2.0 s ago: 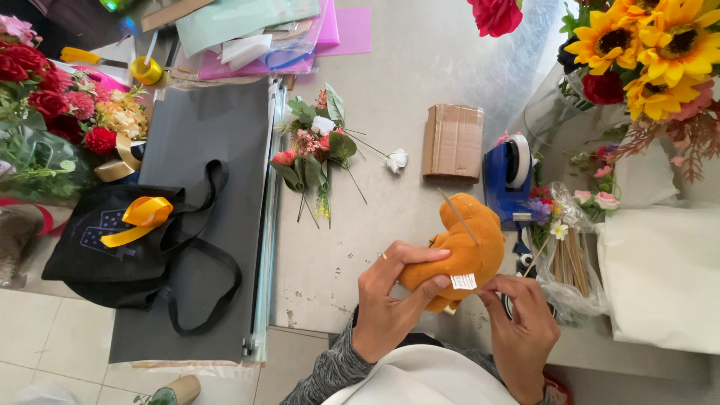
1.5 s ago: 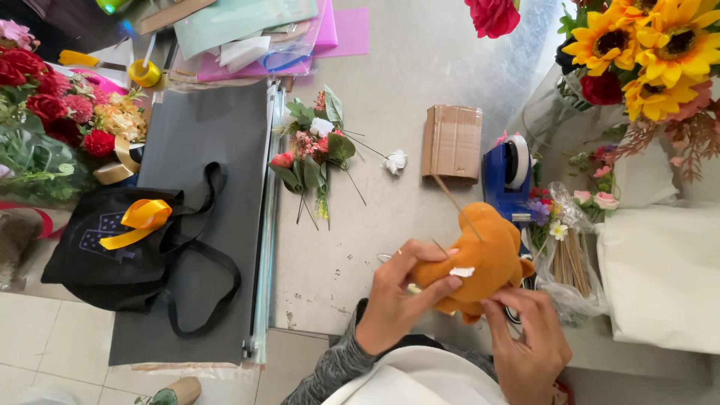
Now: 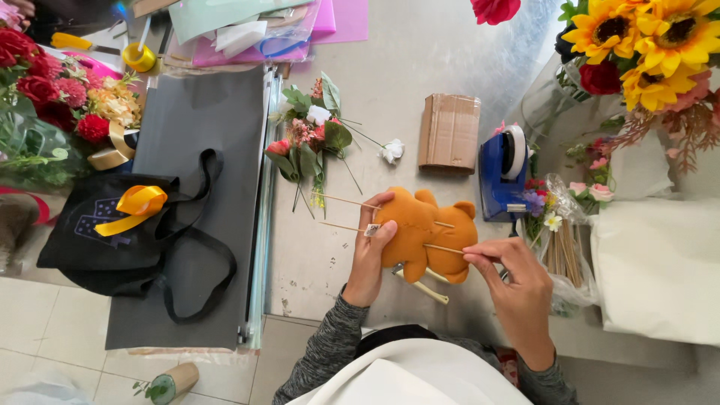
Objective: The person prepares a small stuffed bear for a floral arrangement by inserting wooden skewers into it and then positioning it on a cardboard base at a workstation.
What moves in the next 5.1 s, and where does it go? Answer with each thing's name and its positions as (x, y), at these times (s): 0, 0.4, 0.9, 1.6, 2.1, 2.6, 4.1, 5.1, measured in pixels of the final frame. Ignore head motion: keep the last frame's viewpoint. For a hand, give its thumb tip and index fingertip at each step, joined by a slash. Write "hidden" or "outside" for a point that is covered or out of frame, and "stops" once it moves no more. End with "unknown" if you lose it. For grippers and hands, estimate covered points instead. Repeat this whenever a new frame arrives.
orange teddy bear: (425, 234) (426, 238) (420, 242) (400, 256) (410, 258) (417, 266) (277, 203) (294, 193)
cardboard-wrapped foam block: (449, 133) (449, 133) (449, 133) (449, 133) (449, 133) (449, 133) (449, 133) (401, 195)
wooden skewer: (388, 237) (369, 245) (357, 250) (334, 253) (348, 241) (361, 242) (330, 228) (338, 237)
left hand: (394, 224)/(392, 198) (406, 236)/(395, 215) (400, 241)/(389, 224) (362, 230)/(374, 207) (379, 223)/(397, 206) (391, 231)/(411, 221) (303, 220)/(293, 201) (315, 222)/(303, 197)
right hand: (470, 254)/(468, 251) (457, 251)/(455, 248) (446, 254)/(443, 251) (438, 252)/(435, 222) (445, 266)/(447, 232) (442, 270)/(440, 254) (463, 181)/(452, 177) (415, 228)/(421, 206)

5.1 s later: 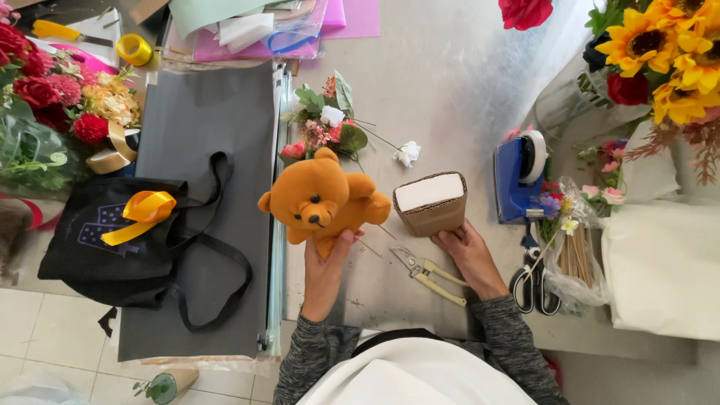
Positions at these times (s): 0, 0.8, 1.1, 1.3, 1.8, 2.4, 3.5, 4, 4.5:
orange teddy bear: (324, 202) (324, 199) (340, 196) (381, 209) (418, 225) (426, 249) (416, 258) (414, 260) (431, 255)
cardboard-wrapped foam block: (431, 204) (425, 212) (429, 221) stops
wooden skewer: (369, 246) (361, 250) (353, 270) hidden hidden hidden hidden hidden hidden
left hand: (348, 232)/(331, 205) (347, 230)/(331, 207) (352, 232)/(336, 219) (390, 248)/(367, 232) (415, 265)/(400, 248) (411, 274)/(400, 273) (369, 215)/(382, 221) (361, 226)/(373, 226) (399, 224)/(421, 213)
right hand: (438, 233)/(442, 210) (429, 233)/(445, 192) (470, 221)/(483, 180) (436, 239)/(462, 213) (513, 226)/(505, 231) (481, 238)/(467, 230) (472, 243)/(466, 238) (460, 248)/(459, 243) (475, 231)/(477, 233)

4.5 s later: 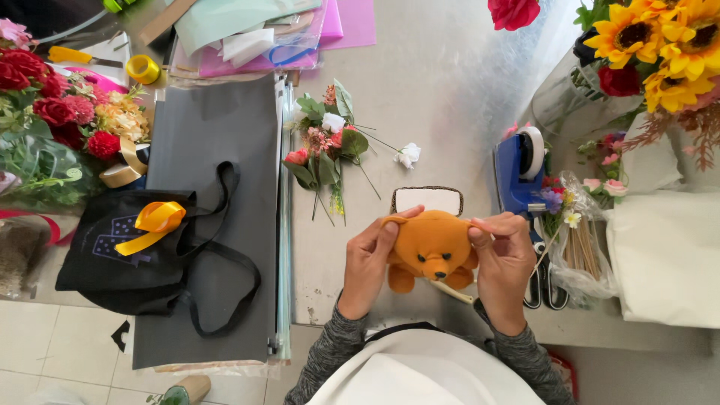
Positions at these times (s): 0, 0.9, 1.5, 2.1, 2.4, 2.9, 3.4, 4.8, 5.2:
orange teddy bear: (432, 250) (426, 230) (429, 230) (465, 153) (483, 129) (464, 122) (463, 122) (466, 133) (466, 132)
left hand: (399, 221)/(421, 210) (395, 264)/(372, 200) (387, 274)/(400, 265) (423, 249)/(428, 237) (410, 196)/(413, 179) (407, 183)/(410, 165) (405, 183)/(406, 162) (408, 186)/(410, 167) (406, 187)/(409, 171)
right hand: (475, 225)/(477, 227) (455, 238)/(454, 219) (449, 295)/(453, 226) (454, 229)/(450, 224) (458, 183)/(454, 183) (455, 172)/(451, 172) (454, 173)/(451, 172) (452, 176)/(446, 173) (451, 178)/(447, 176)

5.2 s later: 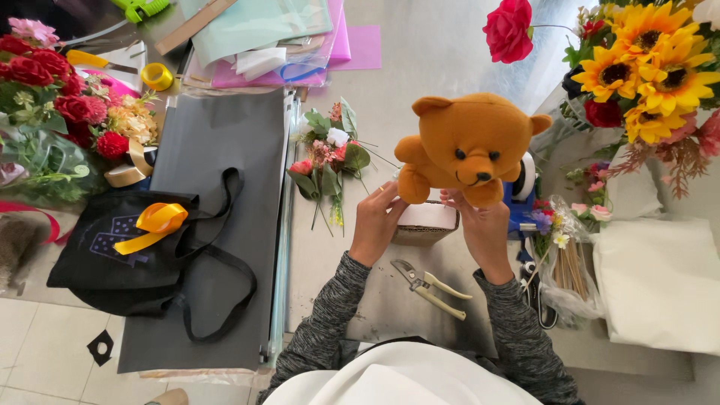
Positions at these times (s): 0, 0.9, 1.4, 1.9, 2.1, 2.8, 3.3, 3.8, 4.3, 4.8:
orange teddy bear: (467, 149) (466, 145) (458, 145) (457, 145) (459, 148) (455, 153) stops
left hand: (408, 197)/(412, 183) (408, 195)/(412, 190) (407, 195)/(411, 192) (416, 191)/(427, 192) (414, 193)/(425, 195) (413, 191)/(416, 184) stops

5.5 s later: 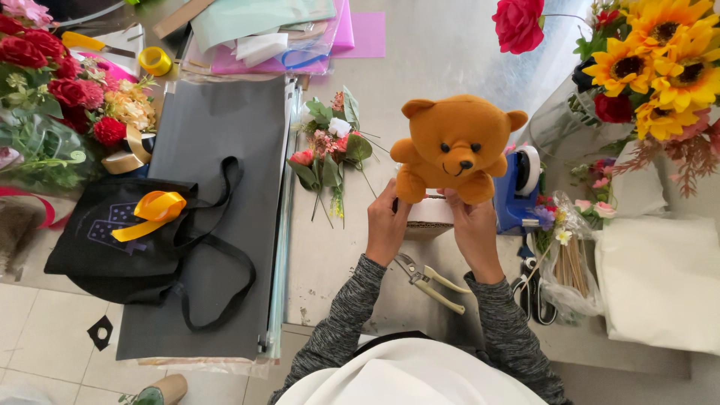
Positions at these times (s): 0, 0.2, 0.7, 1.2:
left hand: (410, 190)/(415, 182) (410, 190)/(415, 181) (411, 191)/(414, 181) (418, 223)/(402, 190)
right hand: (450, 187)/(447, 181) (449, 187)/(447, 183) (450, 192)/(449, 183) (420, 241)/(449, 193)

